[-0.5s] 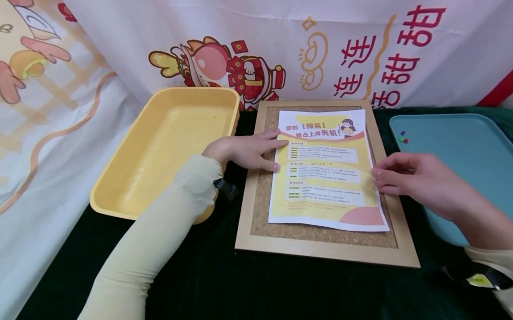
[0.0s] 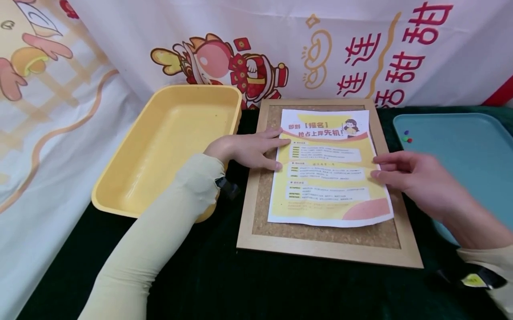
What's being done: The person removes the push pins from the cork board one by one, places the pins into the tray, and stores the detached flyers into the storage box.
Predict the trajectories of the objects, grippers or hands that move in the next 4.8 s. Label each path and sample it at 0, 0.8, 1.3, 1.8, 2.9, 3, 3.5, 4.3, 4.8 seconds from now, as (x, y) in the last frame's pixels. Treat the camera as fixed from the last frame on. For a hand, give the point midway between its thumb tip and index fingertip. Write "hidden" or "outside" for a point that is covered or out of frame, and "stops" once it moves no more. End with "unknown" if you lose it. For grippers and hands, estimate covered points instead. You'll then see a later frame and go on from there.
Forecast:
yellow and white printed flyer: (328, 166) (334, 150) (336, 143) (332, 141) (329, 136) (327, 131) (306, 120) (236, 119) (211, 124)
right hand: (367, 164) (371, 153) (375, 146) (372, 147) (369, 114) (369, 112) (351, 101) (282, 104) (254, 111)

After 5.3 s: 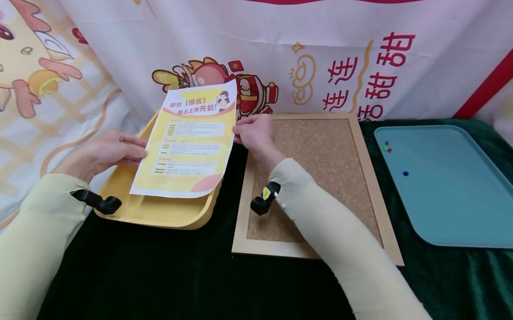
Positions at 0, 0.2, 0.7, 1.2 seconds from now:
yellow and white printed flyer: (191, 141) (188, 142) (182, 149) (177, 153)
right hand: (231, 126) (227, 127) (219, 131) (215, 136)

